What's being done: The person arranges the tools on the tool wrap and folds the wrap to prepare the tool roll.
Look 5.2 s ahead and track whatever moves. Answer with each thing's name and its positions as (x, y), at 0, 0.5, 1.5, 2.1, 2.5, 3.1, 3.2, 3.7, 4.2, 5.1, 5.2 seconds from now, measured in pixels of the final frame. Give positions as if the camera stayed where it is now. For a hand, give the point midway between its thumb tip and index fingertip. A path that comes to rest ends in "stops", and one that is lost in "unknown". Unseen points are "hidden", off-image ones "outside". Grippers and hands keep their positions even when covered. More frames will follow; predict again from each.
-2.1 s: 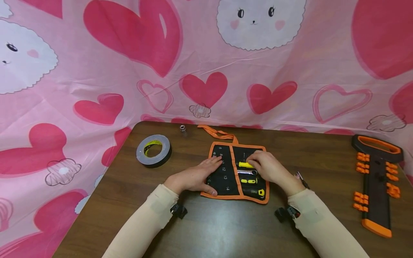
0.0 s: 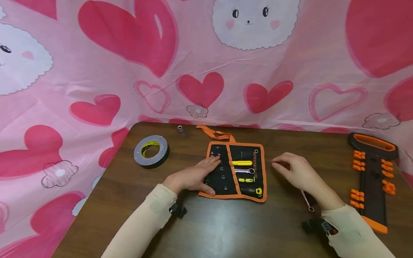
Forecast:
thin black screwdriver: hidden hidden (304, 186) (304, 181) (303, 175) (295, 169) (295, 169) (286, 163) (280, 160) (266, 157) (264, 156)
right hand: (273, 165) (289, 170) (310, 192) (312, 190) (310, 184) (303, 176) (301, 175) (295, 169) (290, 164) (274, 160) (272, 159)

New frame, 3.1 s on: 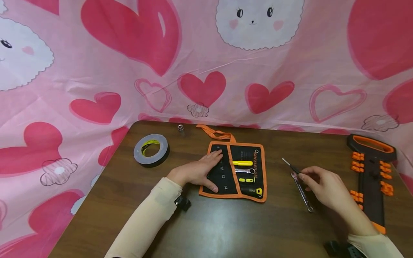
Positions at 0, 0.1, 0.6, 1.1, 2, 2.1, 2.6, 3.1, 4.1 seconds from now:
thin black screwdriver: (296, 170) (295, 169) (287, 164) (281, 160) (267, 157) (264, 156) (256, 155) (250, 156) (242, 157)
right hand: (303, 176) (301, 175) (295, 170) (290, 165) (274, 160) (272, 159) (263, 157) (257, 157) (249, 155)

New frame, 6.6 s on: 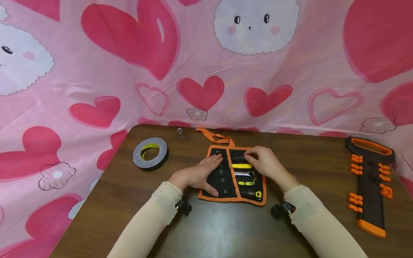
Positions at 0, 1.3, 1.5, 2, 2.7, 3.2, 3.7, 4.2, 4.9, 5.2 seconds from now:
right hand: (245, 156) (270, 163) (273, 165) (279, 168) (287, 172) (294, 180) (303, 185) (307, 191) (306, 199) (305, 202)

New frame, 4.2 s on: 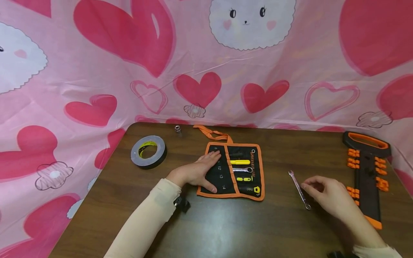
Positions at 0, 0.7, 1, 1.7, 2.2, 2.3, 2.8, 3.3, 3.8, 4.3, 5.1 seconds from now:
small silver combination wrench: (299, 190) (299, 189) (298, 189) (297, 188) (296, 177) (296, 175) (292, 168) (285, 164) (278, 158) (269, 153) (256, 150)
right hand: (305, 186) (304, 195) (302, 197) (303, 199) (305, 188) (306, 186) (305, 179) (298, 174) (291, 166) (282, 159) (269, 153)

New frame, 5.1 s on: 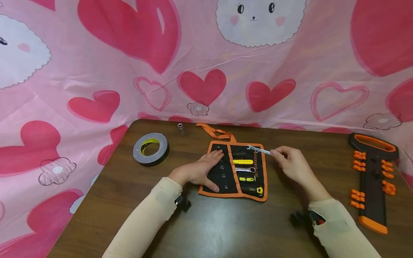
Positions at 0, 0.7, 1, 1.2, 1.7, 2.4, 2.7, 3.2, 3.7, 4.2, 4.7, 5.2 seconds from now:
small silver combination wrench: (261, 150) (250, 149) (246, 149) (245, 149) (243, 150) (242, 148) (240, 148) (243, 150) (242, 149) (242, 149) (239, 149) (238, 149)
right hand: (273, 153) (261, 151) (257, 150) (256, 151) (254, 150) (249, 149) (244, 147) (252, 149) (253, 148) (252, 149) (247, 148) (245, 147)

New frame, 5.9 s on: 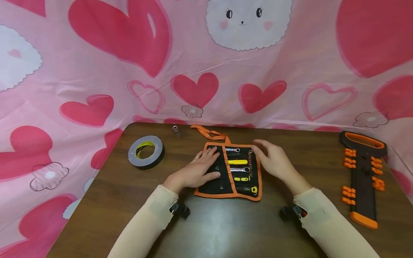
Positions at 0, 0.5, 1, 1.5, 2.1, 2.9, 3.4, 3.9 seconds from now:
left hand: (220, 164) (216, 152) (218, 153) (218, 154) (219, 157) (219, 162) (219, 174) (212, 199)
right hand: (255, 144) (261, 149) (263, 153) (257, 156) (256, 158) (254, 167) (251, 177) (247, 199)

